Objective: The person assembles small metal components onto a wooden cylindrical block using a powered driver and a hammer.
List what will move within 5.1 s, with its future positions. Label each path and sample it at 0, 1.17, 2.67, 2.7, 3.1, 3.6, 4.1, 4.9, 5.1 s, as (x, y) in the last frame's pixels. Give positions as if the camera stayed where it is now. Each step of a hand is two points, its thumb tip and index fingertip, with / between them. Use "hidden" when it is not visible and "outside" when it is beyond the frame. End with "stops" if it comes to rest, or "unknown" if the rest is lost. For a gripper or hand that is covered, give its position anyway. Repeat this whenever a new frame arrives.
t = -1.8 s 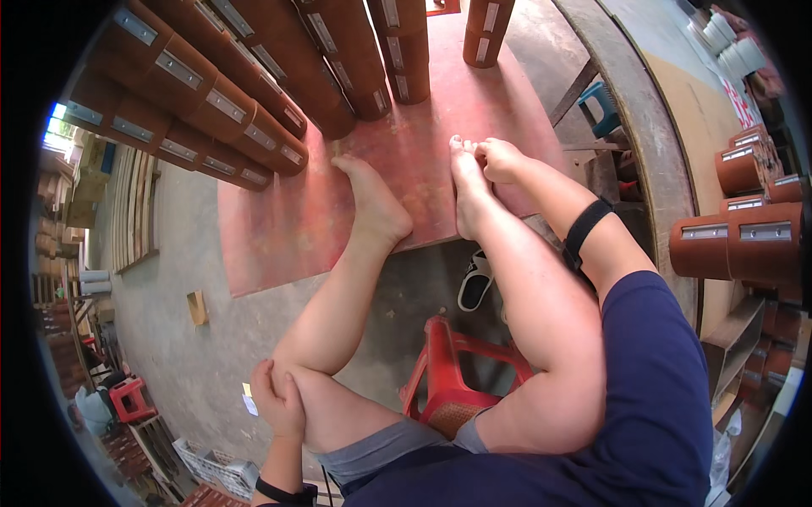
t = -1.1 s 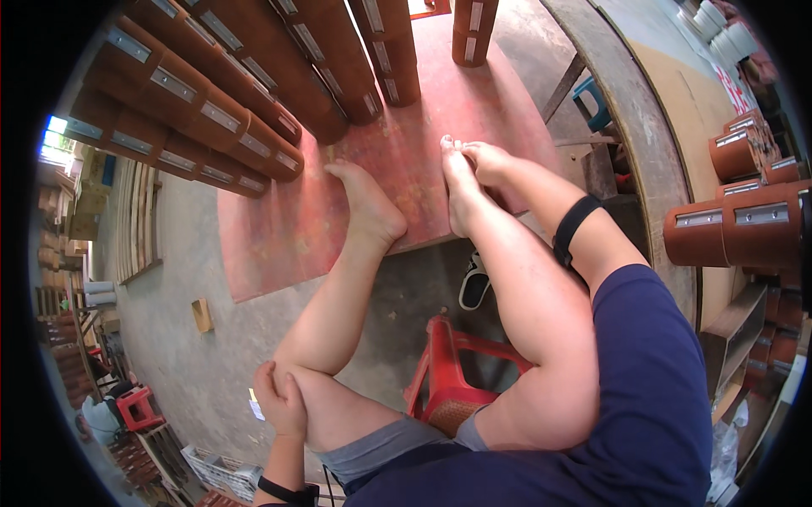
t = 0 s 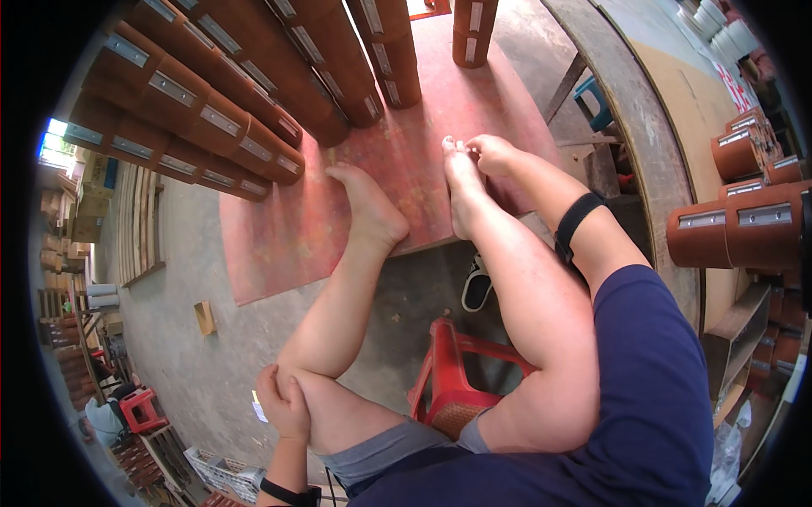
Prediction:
right hand: (476, 161)/(465, 151) (475, 161)/(461, 155) (484, 165)/(467, 164) (484, 168)/(468, 167) (481, 163)/(467, 163) (482, 155)/(469, 146) (478, 163)/(465, 154) (442, 168)/(438, 160) (463, 162)/(466, 165)

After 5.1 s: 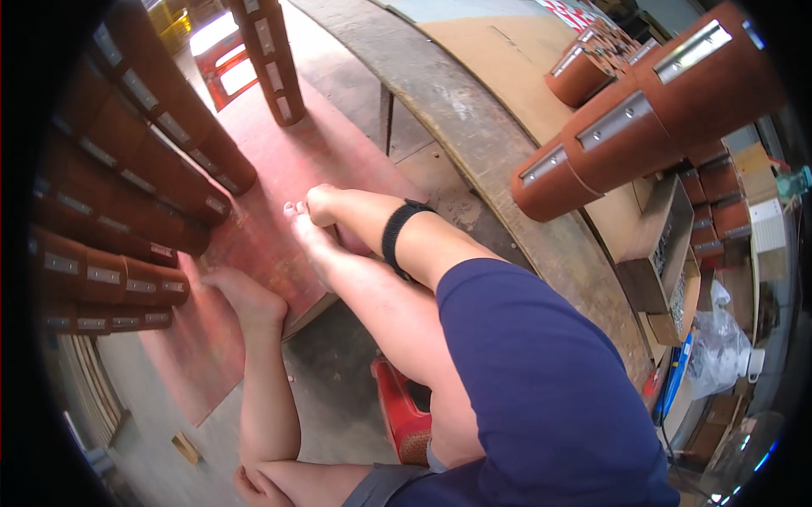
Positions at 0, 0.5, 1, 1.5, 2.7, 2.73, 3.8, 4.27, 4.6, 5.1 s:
right hand: (309, 219)/(315, 220) (309, 223)/(307, 222) (313, 226)/(311, 220) (316, 227)/(310, 214) (326, 209)/(314, 208) (325, 211)/(313, 209) (329, 212)/(322, 215) (329, 213)/(318, 217) (320, 220)/(316, 216) (325, 212)/(317, 206)

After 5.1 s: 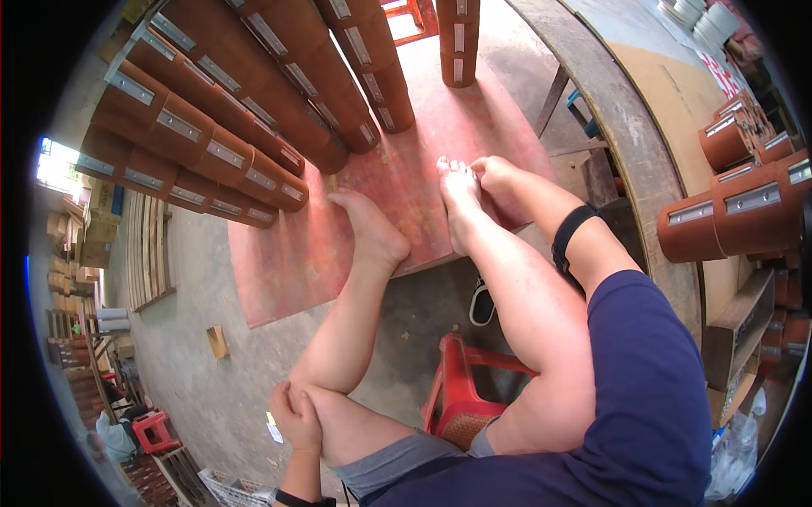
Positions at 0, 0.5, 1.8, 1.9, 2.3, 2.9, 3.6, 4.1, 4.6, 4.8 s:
right hand: (477, 179)/(469, 170) (481, 174)/(471, 168) (473, 177)/(469, 169) (470, 178)/(467, 168) (473, 176)/(469, 167) (470, 179)/(465, 172) (470, 173)/(466, 167) (498, 163)/(487, 162) (492, 166)/(481, 162) (505, 162)/(493, 158)

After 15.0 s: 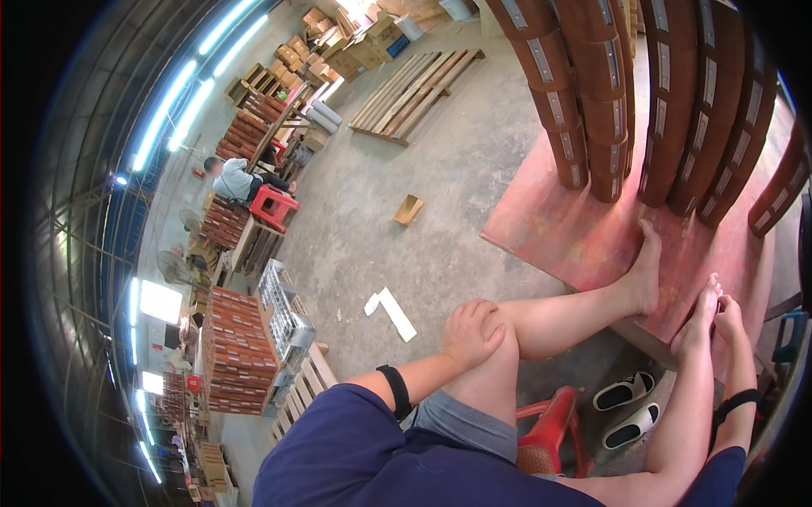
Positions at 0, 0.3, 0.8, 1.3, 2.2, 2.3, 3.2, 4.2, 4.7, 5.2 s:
right hand: (719, 308)/(716, 301) (723, 312)/(722, 305) (721, 312)/(721, 306) (723, 314)/(722, 305) (717, 306)/(719, 298) (717, 307)/(718, 298) (719, 301)/(720, 295) (713, 302)/(710, 297) (702, 352)/(706, 329) (656, 426)/(663, 410)

